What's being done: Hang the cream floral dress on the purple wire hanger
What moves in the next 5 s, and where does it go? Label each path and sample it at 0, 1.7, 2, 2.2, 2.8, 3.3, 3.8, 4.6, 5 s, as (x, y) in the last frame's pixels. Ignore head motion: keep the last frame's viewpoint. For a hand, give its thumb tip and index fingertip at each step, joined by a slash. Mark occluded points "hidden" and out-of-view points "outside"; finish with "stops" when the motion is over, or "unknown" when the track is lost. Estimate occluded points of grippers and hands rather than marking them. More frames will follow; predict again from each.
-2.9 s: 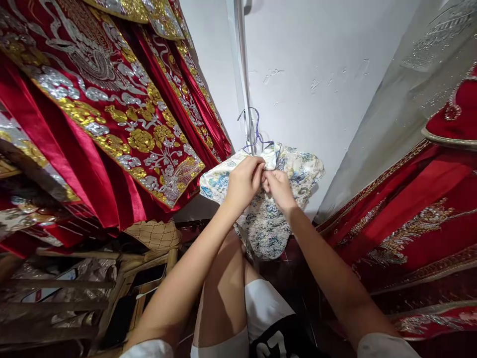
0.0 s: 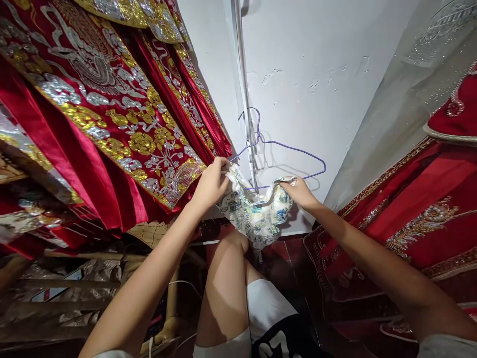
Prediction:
cream floral dress: (255, 211) hidden (214, 226) (234, 194) (241, 202) (243, 204) (259, 199) (261, 208) (254, 197)
purple wire hanger: (265, 161) hidden hidden hidden (244, 153) stops

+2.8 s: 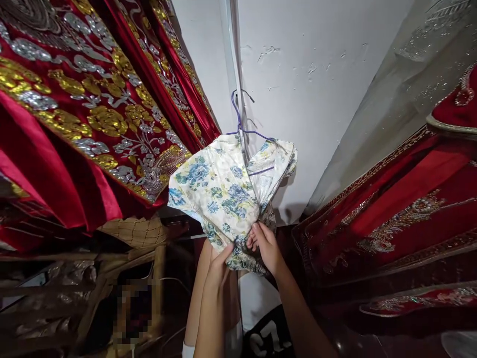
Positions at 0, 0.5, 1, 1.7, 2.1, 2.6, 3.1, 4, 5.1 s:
cream floral dress: (233, 197) (234, 199) (252, 194) (254, 203) (246, 192) (241, 195) (259, 238) (238, 215) (251, 210)
purple wire hanger: (242, 141) (242, 141) (242, 141) (242, 141) (242, 141) (242, 141) (242, 141) (242, 141) (248, 151)
left hand: (231, 235)/(231, 223) (227, 237)/(225, 229) (245, 234)/(241, 227) (238, 165)/(240, 158) (228, 159)/(229, 164) unknown
right hand: (254, 224)/(250, 238) (251, 227)/(257, 239) (246, 235)/(246, 245) (249, 164)/(246, 172) (241, 174)/(243, 184) (257, 214)/(256, 225) unknown

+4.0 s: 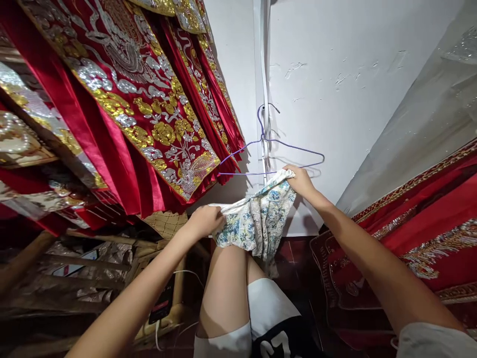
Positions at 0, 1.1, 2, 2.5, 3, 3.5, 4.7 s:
cream floral dress: (257, 217) (271, 213) (283, 206) (247, 232) (264, 199) (262, 200) (277, 197)
purple wire hanger: (266, 155) (271, 157) (264, 149) (208, 180) (288, 147) (269, 150) (269, 150)
left hand: (224, 216)/(220, 220) (230, 168)/(236, 162) (231, 162)/(227, 171) (215, 149)/(226, 164) (242, 184)/(258, 196) (259, 219)/(250, 208) (270, 242)/(272, 239)
right hand: (289, 178)/(280, 174) (309, 177)/(306, 160) (341, 167)/(326, 165) (272, 225)/(254, 194) (308, 177)/(318, 147) (285, 197)/(283, 168) (269, 236)/(268, 248)

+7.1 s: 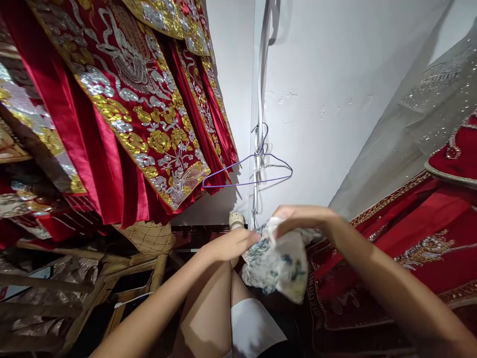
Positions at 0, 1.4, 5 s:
cream floral dress: (277, 259) (257, 224) (252, 220)
purple wire hanger: (252, 169) (273, 171) (263, 168)
left hand: (260, 232)/(248, 247) (219, 208)/(216, 207) (244, 250)/(247, 239)
right hand: (274, 235)/(281, 237) (296, 197)/(292, 198) (265, 246)/(265, 255)

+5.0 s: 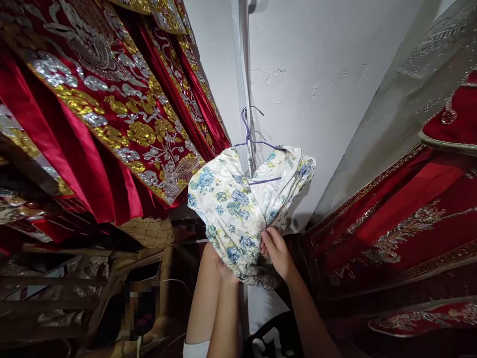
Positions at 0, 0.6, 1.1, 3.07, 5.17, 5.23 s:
cream floral dress: (247, 207) (249, 200) (259, 200) (262, 232) (260, 206) (259, 208)
left hand: (241, 236)/(244, 226) (254, 246)/(248, 234) (272, 240)/(273, 247) (249, 237)/(242, 245) (204, 164)/(207, 167) (205, 163)/(207, 167)
right hand: (261, 231)/(262, 239) (254, 245)/(252, 253) (254, 155)/(249, 165) (265, 194)/(261, 191) (323, 163)/(295, 162) (329, 157)/(297, 157)

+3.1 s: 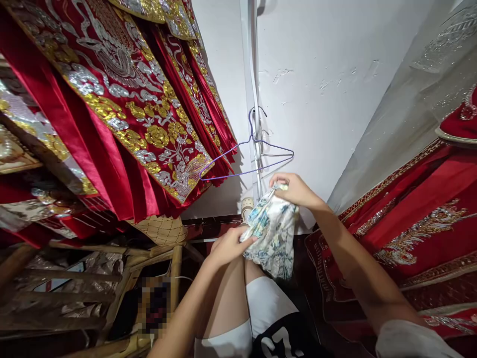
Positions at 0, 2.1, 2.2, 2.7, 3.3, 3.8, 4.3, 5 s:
cream floral dress: (271, 231) (269, 205) (268, 207) (246, 246) (257, 196) (256, 198) (256, 201) (257, 204)
purple wire hanger: (250, 157) (252, 153) (253, 153) (203, 184) (277, 143) (261, 152) stops
left hand: (258, 236)/(251, 244) (214, 164)/(216, 167) (215, 163)/(216, 168) (206, 151)/(214, 172) (218, 192)/(239, 195) (250, 228)/(244, 218) (259, 242)/(249, 223) (253, 237)/(236, 227)
right hand: (273, 194)/(269, 190) (332, 161)/(303, 161) (338, 156)/(305, 157) (260, 216)/(248, 188) (298, 177)/(308, 150) (276, 217)/(276, 196) (266, 230)/(268, 240) (276, 233)/(281, 252)

